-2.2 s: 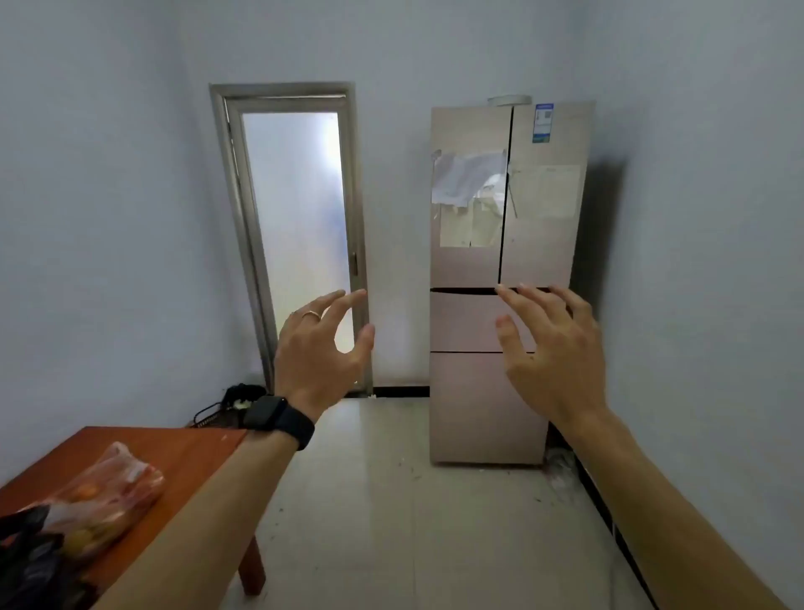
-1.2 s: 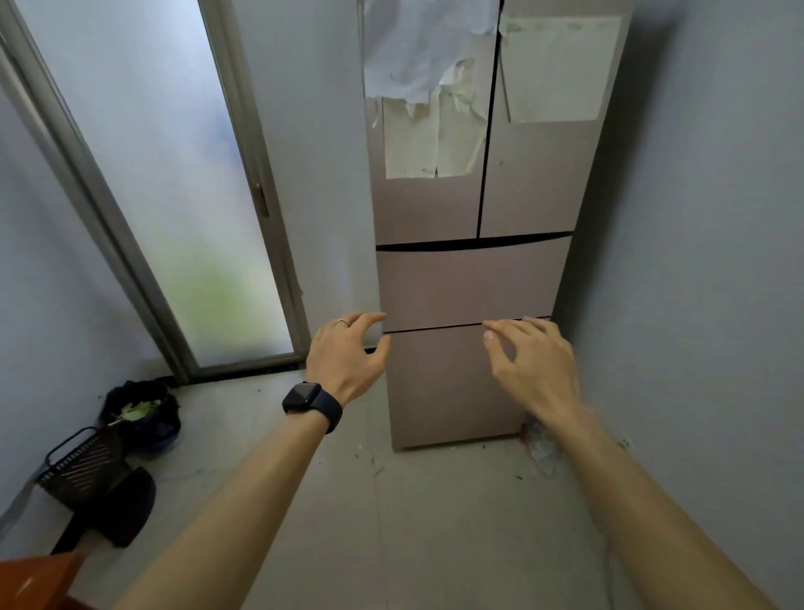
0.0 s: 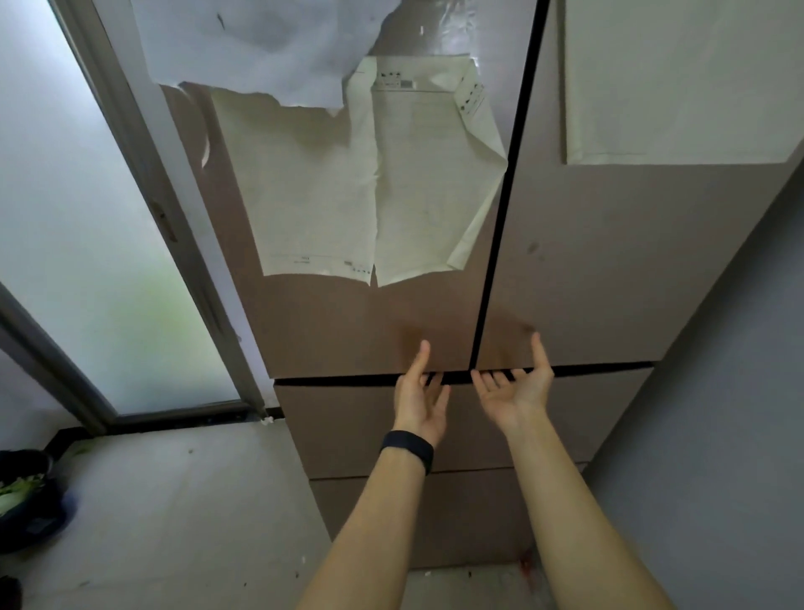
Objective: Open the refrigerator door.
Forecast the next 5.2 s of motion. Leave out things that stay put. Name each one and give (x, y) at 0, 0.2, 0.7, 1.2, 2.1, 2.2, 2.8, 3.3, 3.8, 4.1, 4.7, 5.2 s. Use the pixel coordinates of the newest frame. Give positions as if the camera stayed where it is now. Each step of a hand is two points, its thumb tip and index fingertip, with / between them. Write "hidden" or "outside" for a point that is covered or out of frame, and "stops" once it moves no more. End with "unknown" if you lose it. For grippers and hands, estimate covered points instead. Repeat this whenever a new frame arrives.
left upper refrigerator door: (358, 201) (406, 179) (441, 223) (492, 335) hidden hidden outside outside outside outside stops
right upper refrigerator door: (634, 189) (626, 196) (669, 205) (742, 248) outside outside outside outside outside outside outside outside
left hand: (432, 343)/(425, 356) (437, 335)/(434, 350) (450, 337)/(442, 354) (408, 421)/(417, 424) (319, 548)/(160, 547) (318, 551)/(137, 552) (241, 552)/(58, 553) (238, 544)/(51, 535) (98, 539)/outside (126, 535)/(1, 465) outside outside
right hand: (527, 330)/(505, 360) (519, 329)/(499, 352) (515, 342)/(499, 359) (608, 420)/(567, 423) (707, 524)/outside (734, 526)/outside outside (354, 573)/(377, 465) (259, 593)/(232, 499) (307, 564)/(285, 472) outside outside

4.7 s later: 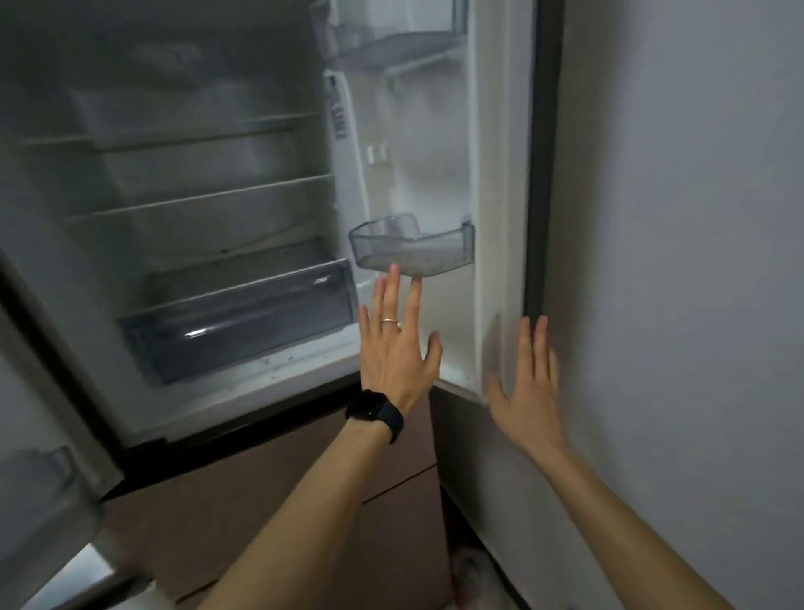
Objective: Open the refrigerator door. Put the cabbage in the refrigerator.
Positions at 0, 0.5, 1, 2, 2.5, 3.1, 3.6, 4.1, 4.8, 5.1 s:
right upper refrigerator door: (440, 201) (451, 183) (453, 257) hidden hidden hidden hidden hidden hidden hidden
left hand: (435, 339)/(412, 280) (457, 331)/(467, 273) (318, 524)/(302, 470) unknown
right hand: (491, 371)/(527, 321) (509, 337)/(549, 290) (377, 508)/(365, 477) unknown

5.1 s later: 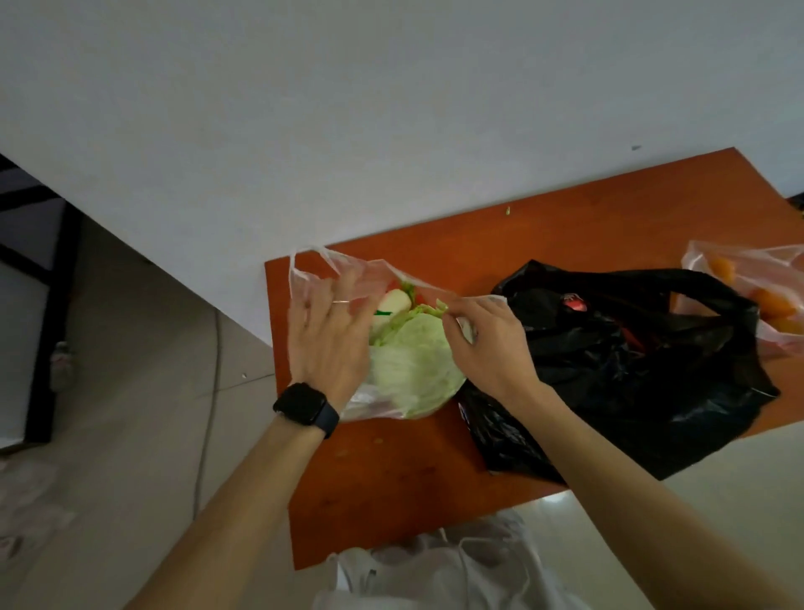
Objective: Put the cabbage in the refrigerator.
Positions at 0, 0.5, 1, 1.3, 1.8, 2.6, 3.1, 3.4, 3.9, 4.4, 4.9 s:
green cabbage: (416, 358) (416, 358) (416, 358) (416, 358) (416, 358) (424, 360) (421, 351) (412, 323) (482, 302) (683, 296) outside
clear plastic vegetable bag with red print: (377, 340) (367, 359) (369, 360) (367, 363) (355, 367) (327, 355) stops
left hand: (343, 331)/(374, 290) (399, 421)/(357, 366) (402, 419)/(387, 412) (402, 443)/(397, 432) (404, 431)/(396, 412) (384, 331)/(375, 379) (383, 319)/(391, 364) (402, 270)/(380, 309) (495, 254)/(461, 224) (677, 190)/(652, 197) outside
right hand: (447, 315)/(446, 313) (459, 406)/(487, 342) (456, 383)/(448, 366) (465, 397)/(471, 397) (455, 385)/(463, 386) (404, 311)/(408, 322) (401, 298)/(405, 299) (431, 277)/(430, 270) (535, 284)/(493, 284) outside/(738, 265) unknown

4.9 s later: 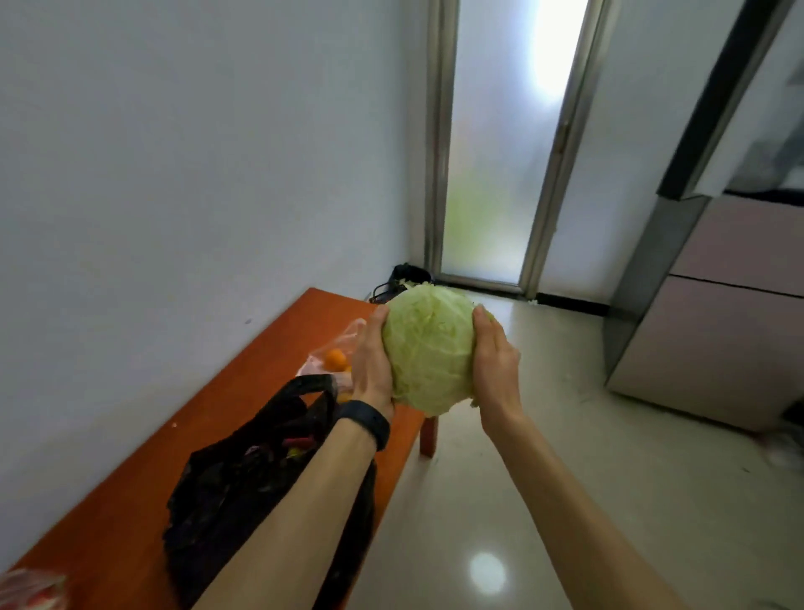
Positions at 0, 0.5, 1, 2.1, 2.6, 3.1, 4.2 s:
green cabbage: (430, 348) (757, 273) outside outside outside outside outside
left hand: (388, 301)/(403, 315) (739, 214)/(700, 228) outside outside outside outside/(781, 56) outside
right hand: (482, 302)/(468, 306) outside/(784, 254) outside outside outside outside outside

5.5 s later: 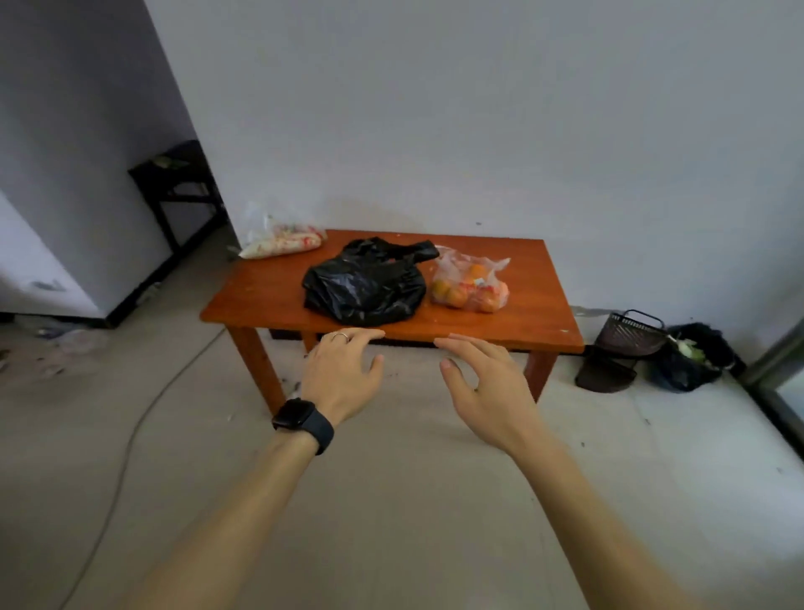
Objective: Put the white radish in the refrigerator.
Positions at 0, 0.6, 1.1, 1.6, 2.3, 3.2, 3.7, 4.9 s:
white radish: (279, 245) (279, 245) (279, 245) (279, 245) (279, 245) (281, 268) (293, 227) (505, 243)
clear plastic vegetable bag with red print: (279, 234) (279, 234) (279, 234) (279, 234) (276, 238) (273, 246) (269, 256) hidden
left hand: (379, 355)/(379, 332) (265, 255)/(267, 244) (245, 226)/(248, 219) (264, 206)/(261, 183) (263, 230)/(259, 235) (280, 264)/(294, 260) (290, 219)/(303, 210) (512, 189)/(520, 193)
right hand: (445, 360)/(436, 338) (307, 254)/(304, 245) (277, 229)/(282, 224) (278, 220)/(292, 212) (287, 239)/(295, 241) (285, 259)/(302, 263) (273, 267)/(295, 259) (448, 271)/(502, 239)

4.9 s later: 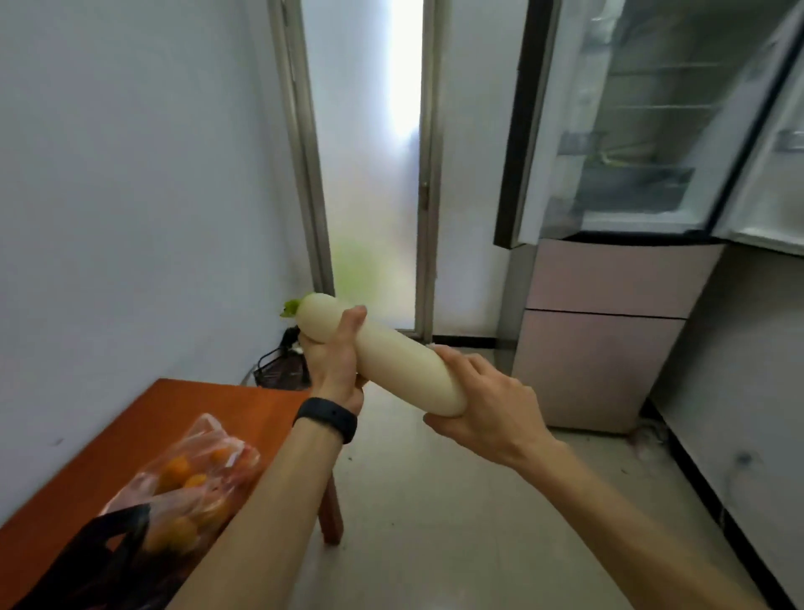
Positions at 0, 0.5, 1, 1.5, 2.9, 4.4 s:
white radish: (381, 356) (615, 246) (694, 202) (723, 162) (666, 146) (711, 136)
left hand: (364, 309)/(328, 313) (633, 239)/(598, 233) (706, 224)/(694, 189) (704, 187)/(730, 160) (659, 145)/(650, 146) (636, 213)/(628, 205)
right hand: (424, 416)/(433, 341) (628, 308)/(650, 262) (766, 165)/(736, 184) (740, 169)/(735, 177) (660, 158)/(674, 152) (673, 204)/(665, 198)

